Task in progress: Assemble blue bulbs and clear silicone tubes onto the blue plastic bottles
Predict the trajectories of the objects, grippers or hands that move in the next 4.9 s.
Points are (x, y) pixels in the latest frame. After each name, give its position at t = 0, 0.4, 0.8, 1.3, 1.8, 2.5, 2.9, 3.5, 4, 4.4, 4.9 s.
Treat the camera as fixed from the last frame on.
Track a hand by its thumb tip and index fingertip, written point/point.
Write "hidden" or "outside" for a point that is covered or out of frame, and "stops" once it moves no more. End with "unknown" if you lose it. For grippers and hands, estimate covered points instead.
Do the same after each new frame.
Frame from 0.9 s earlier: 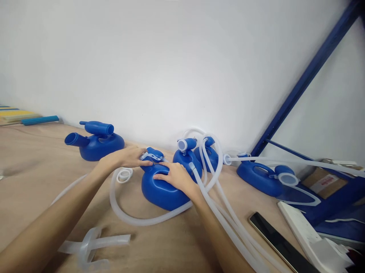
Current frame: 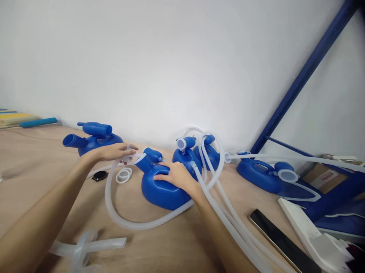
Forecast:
blue bulb with clip: (153, 155) (153, 155) (153, 155) (153, 155) (153, 157) (152, 154) (151, 156) (151, 156) (151, 156) (151, 156) (150, 139)
long clear silicone tube: (171, 215) (172, 215) (173, 215) (187, 214) (201, 221) (138, 195) (137, 193) (140, 186) (101, 141) (88, 144) (92, 174)
white plastic ring: hidden hidden hidden hidden hidden hidden (131, 161) (115, 179) stops
right hand: (152, 178)/(157, 164) (153, 177)/(157, 162) (181, 167)/(184, 151) (211, 140)/(218, 127) (224, 131)/(218, 121) (147, 171)/(153, 156) (146, 175)/(152, 163) (122, 216)/(130, 170) (169, 161)/(167, 158) (172, 155)/(173, 157) (182, 140)/(177, 137)

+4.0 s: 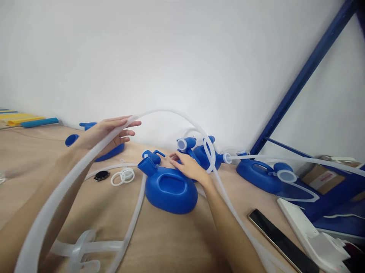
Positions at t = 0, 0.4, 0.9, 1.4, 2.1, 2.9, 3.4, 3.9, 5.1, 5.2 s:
blue bulb with clip: (152, 156) (152, 156) (152, 139) (150, 140) (157, 146) (160, 148) (156, 147) (154, 155) (159, 155) (160, 155)
long clear silicone tube: (106, 141) (93, 145) (96, 174) (98, 181) (97, 185) (98, 187) (114, 185) (109, 181) (88, 180) (89, 184)
left hand: (131, 119)/(136, 119) (120, 121)/(124, 117) (145, 142)/(145, 126) (149, 148)/(149, 130) (153, 155)/(156, 134) (158, 158)/(157, 136) (145, 128)/(150, 133) (147, 132)/(147, 132) (127, 153)/(133, 152) (128, 156)/(134, 155)
right hand: (169, 161)/(168, 158) (173, 155)/(174, 157) (183, 141)/(178, 137) (189, 145)/(184, 129) (182, 149)/(178, 148) (173, 155)/(178, 150) (166, 158)/(167, 141) (166, 163)/(163, 147) (172, 161)/(170, 147) (172, 161)/(170, 148)

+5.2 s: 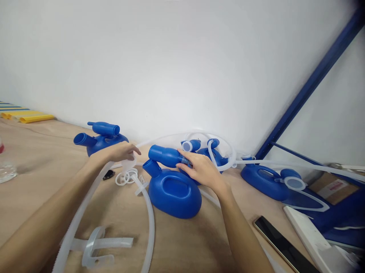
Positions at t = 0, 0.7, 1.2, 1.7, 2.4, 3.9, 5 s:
blue bulb with clip: (166, 156) (165, 157) (165, 156) (165, 156) (165, 146) (143, 133) (123, 152)
long clear silicone tube: (96, 182) (100, 193) (98, 195) (105, 185) (127, 187) (99, 170) (76, 174)
white plastic ring: (122, 179) (129, 179) (132, 179) (129, 187) stops
left hand: (133, 156)/(139, 155) (132, 161)/(132, 162) (128, 157)/(135, 160) (142, 158)/(145, 158) (166, 143)/(155, 135) (143, 128)/(136, 111) (117, 154)/(121, 141)
right hand: (178, 163)/(175, 149) (177, 163)/(175, 150) (177, 164)/(175, 150) (177, 164)/(179, 153) (179, 160)/(190, 157) (172, 186)/(168, 170) (190, 152)/(196, 143)

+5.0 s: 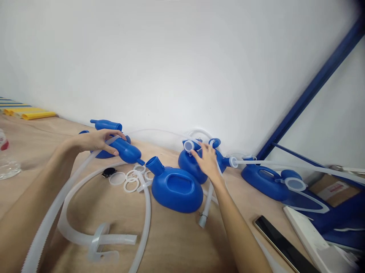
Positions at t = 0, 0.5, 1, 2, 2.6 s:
blue bulb with clip: (125, 150) (136, 141) (169, 152) (178, 162) (180, 169)
long clear silicone tube: (80, 171) (90, 166) (100, 153) (109, 161) (102, 163)
left hand: (121, 152)/(124, 140) (133, 142)/(135, 130) (167, 151)/(169, 136) (181, 162)/(160, 154) (176, 160)/(173, 165)
right hand: (192, 151)/(198, 143) (215, 146)/(215, 145) (188, 178)/(192, 161) (184, 182)/(183, 164) (190, 185)/(184, 154)

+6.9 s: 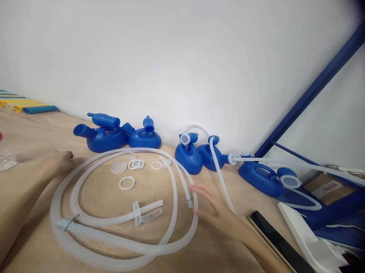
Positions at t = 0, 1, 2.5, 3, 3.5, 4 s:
blue plastic bottle: (189, 159) (196, 177) (200, 183) stops
blue bulb with clip: (190, 138) (200, 151) (197, 151) stops
white plastic ring: (185, 139) (192, 151) (188, 150) stops
left hand: (76, 154)/(73, 154) (95, 142)/(95, 141) (191, 165)/(185, 162) (183, 165)/(183, 165) (180, 154)/(175, 152) (187, 159)/(180, 159)
right hand: (194, 194)/(189, 177) (194, 163)/(210, 142) (189, 166)/(195, 144) (189, 164)/(195, 144) (188, 165)/(194, 144) (186, 163)/(189, 145)

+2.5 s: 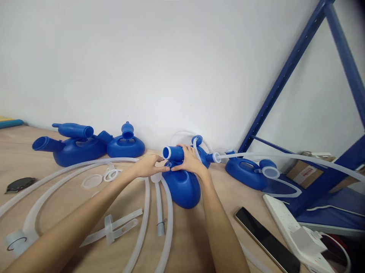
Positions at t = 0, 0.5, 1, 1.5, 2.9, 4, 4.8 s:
blue bulb with clip: (175, 153) (175, 153) (174, 153) (173, 155) (137, 135) (144, 137) (145, 137)
white plastic ring: (167, 152) (167, 152) (165, 152) (164, 155) (118, 184) stops
long clear silicone tube: (198, 154) (198, 154) (198, 154) (198, 154) (190, 135) (208, 186) (190, 128)
left hand: (171, 168)/(166, 165) (163, 170)/(163, 170) (157, 158)/(154, 156) (165, 162)/(159, 163) (140, 136)/(131, 118) (144, 126)/(135, 128) (145, 127)/(135, 129)
right hand: (171, 170)/(176, 145) (171, 167)/(176, 146) (169, 168)/(175, 146) (167, 166)/(169, 147) (166, 141)/(164, 131) (175, 140)/(165, 139) (173, 142)/(168, 139)

